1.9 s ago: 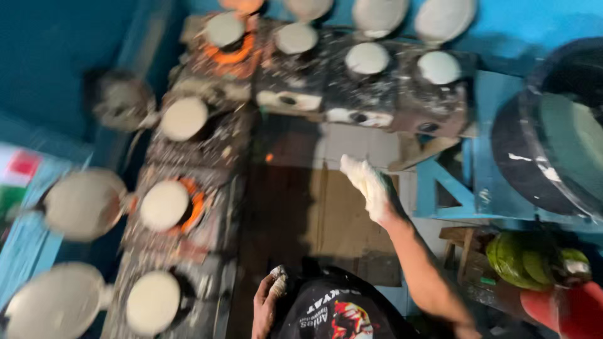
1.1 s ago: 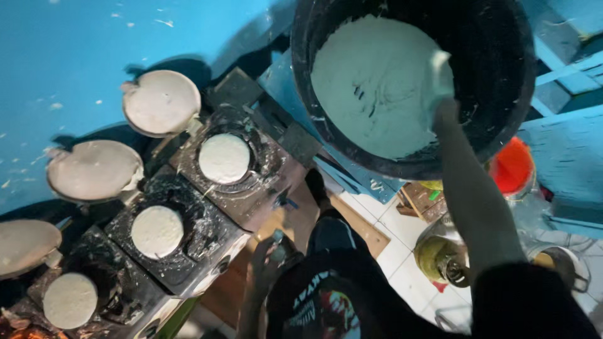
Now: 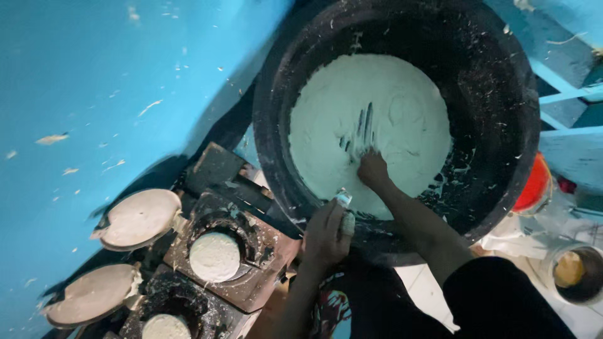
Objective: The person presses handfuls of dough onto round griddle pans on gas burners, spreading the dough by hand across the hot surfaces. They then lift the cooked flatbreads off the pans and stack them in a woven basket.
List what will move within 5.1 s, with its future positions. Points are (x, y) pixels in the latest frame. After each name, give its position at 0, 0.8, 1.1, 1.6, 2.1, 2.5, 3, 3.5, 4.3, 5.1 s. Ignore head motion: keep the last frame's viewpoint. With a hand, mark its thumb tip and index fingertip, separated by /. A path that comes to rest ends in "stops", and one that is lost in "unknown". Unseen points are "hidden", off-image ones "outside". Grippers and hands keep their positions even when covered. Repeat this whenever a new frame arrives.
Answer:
handful of white dough: (367, 149) (438, 127) (410, 151) (382, 165) (251, 245) (231, 252) (229, 268) (226, 254) (242, 229) outside
stack of thin round flatbreads: (215, 256) (215, 256) (219, 261) (221, 257) (131, 332) (171, 332) (177, 324) (174, 331) (177, 330) outside
left hand: (347, 220)/(341, 201) (246, 261)/(218, 259) (238, 240)/(199, 237) (245, 240)/(219, 249) outside/(136, 337) outside (209, 330)/(183, 326) (202, 321)/(175, 325) outside/(183, 338) outside
right hand: (359, 162)/(362, 156) (466, 110)/(451, 102) (412, 122)/(399, 118) (388, 126)/(373, 122) (251, 247)/(241, 245) (236, 276)/(230, 264) (240, 282)/(230, 273) (233, 259)/(223, 249) (243, 202)/(239, 191) outside

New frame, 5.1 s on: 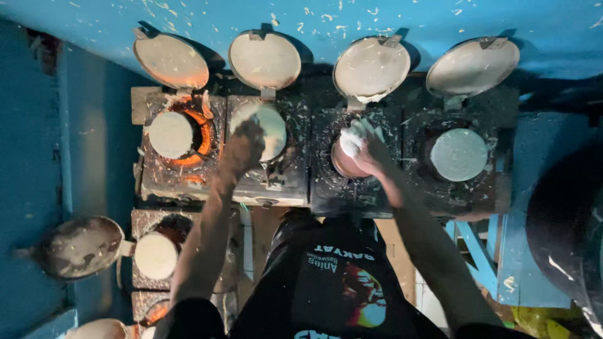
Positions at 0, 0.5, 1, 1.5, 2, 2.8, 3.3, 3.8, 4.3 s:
handful of white dough: (354, 140) (365, 145) (383, 145) (421, 132) (403, 139) (255, 134) (279, 131) (265, 149) (297, 110)
stack of thin round flatbreads: (258, 131) (262, 135) (262, 134) (262, 136) (257, 122) (131, 256) (147, 252) (153, 252) (141, 251)
left hand: (264, 136)/(266, 126) (258, 163)/(267, 146) (255, 155)/(266, 140) (253, 166)/(263, 145) (238, 134)/(236, 120) (148, 263)/(145, 252) (180, 271)/(165, 256) (173, 266)/(151, 250) (155, 250)/(132, 236)
right hand: (342, 145)/(339, 131) (355, 161)/(365, 142) (352, 151)/(364, 132) (409, 134)/(416, 123) (425, 123)/(396, 127) (243, 145)/(247, 130) (278, 147)/(277, 129) (265, 159)/(247, 148) (293, 115)/(291, 100)

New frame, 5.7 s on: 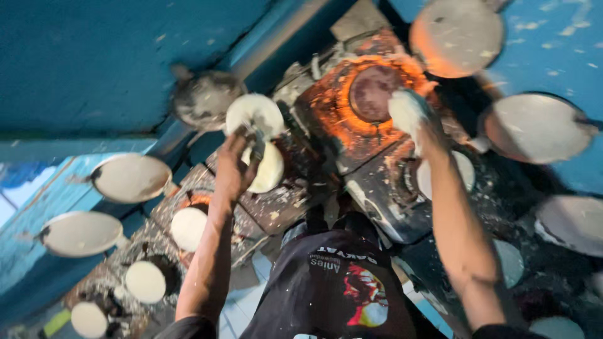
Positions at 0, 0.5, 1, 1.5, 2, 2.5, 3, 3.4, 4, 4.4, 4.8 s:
handful of white dough: (407, 111) (387, 90) (360, 108) (383, 83) (409, 69) (438, 81) (340, 148) (254, 148) (267, 156) (264, 148) (259, 150)
stack of thin round flatbreads: (262, 169) (258, 164) (260, 162) (258, 164) (258, 163) (258, 162) (215, 159) (181, 229) (189, 222) (185, 223) (184, 221)
left hand: (258, 151)/(255, 133) (264, 187)/(266, 172) (281, 189)/(271, 169) (278, 193)/(265, 173) (274, 194)/(264, 173) (272, 197)/(264, 174) (212, 170)/(210, 161) (195, 245)/(188, 232) (208, 241)/(201, 226) (210, 241)/(198, 230) (209, 237)/(196, 226)
right hand: (400, 111)/(391, 100) (368, 105)/(370, 80) (349, 102)/(347, 82) (378, 78)/(384, 63) (399, 71)/(404, 63) (458, 53)/(441, 53) (340, 130)/(330, 130) (247, 165)/(237, 150) (261, 179)/(256, 160) (256, 163)/(256, 143) (247, 163)/(251, 142)

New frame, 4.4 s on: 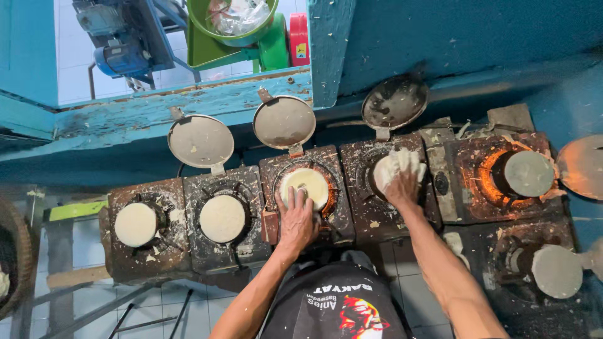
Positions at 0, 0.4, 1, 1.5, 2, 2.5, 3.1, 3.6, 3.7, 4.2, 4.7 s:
handful of white dough: (398, 169) (393, 167) (427, 172) (454, 178) (319, 196) (309, 189) (318, 187) (286, 201) (300, 189) (262, 204) (307, 176)
stack of thin round flatbreads: (304, 189) (302, 187) (302, 191) (301, 194) (235, 168) (223, 215) stops
left hand: (312, 218)/(309, 202) (310, 214)/(308, 198) (307, 228)/(306, 205) (303, 223)/(303, 207) (232, 195)/(224, 184) (232, 247)/(227, 231) (238, 238)/(229, 227) stops
right hand: (384, 177)/(389, 162) (379, 172)/(387, 158) (453, 144)/(425, 152) (478, 162)/(453, 153) (318, 200)/(313, 194) (298, 194)/(305, 174) (302, 195)/(304, 176) (282, 206)/(278, 196) (288, 198)/(284, 186) (254, 211)/(255, 192) (311, 166)/(303, 161)

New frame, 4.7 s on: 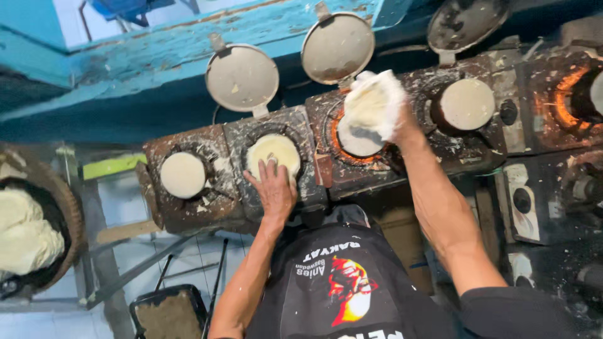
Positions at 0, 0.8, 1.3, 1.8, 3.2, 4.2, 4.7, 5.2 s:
handful of white dough: (373, 105) (281, 161) (263, 177) (295, 153) (336, 219) (398, 260) (300, 192) (195, 170)
stack of thin round flatbreads: (273, 157) (181, 168) (182, 169) (181, 171) (193, 158) (367, 130) stops
left hand: (292, 181)/(283, 169) (190, 196)/(185, 184) (206, 193)/(192, 182) (203, 198)/(189, 184) (187, 171)/(187, 161) (358, 170)/(373, 147) (162, 205)/(157, 189) (136, 197)/(163, 181)
right hand: (379, 92)/(369, 87) (268, 173)/(268, 153) (257, 180)/(259, 160) (266, 159)/(269, 143) (367, 204)/(339, 200) (415, 251)/(402, 239) (296, 178)/(286, 171) (182, 187)/(184, 170)

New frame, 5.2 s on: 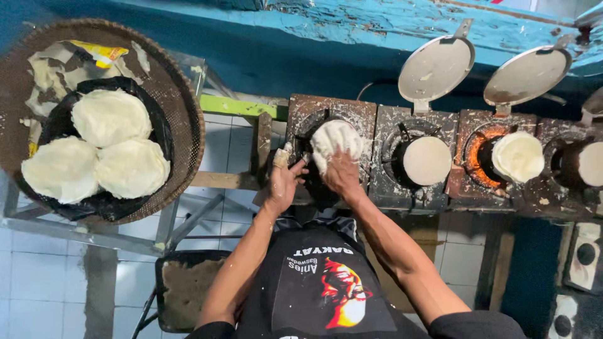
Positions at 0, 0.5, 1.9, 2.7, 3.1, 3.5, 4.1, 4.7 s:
handful of white dough: (335, 141) (357, 135) (391, 125) (337, 102) (421, 195) (513, 329) outside outside
left hand: (280, 150)/(296, 141) (281, 145)/(295, 139) (286, 150)/(294, 145) (292, 162)/(303, 154) (268, 194)/(272, 178) (321, 236)/(325, 215) (455, 301)/(458, 294) outside
right hand: (316, 154)/(319, 138) (343, 134)/(341, 127) (400, 114)/(385, 106) (335, 85)/(328, 98) (462, 168)/(423, 153) outside/(523, 318) outside outside

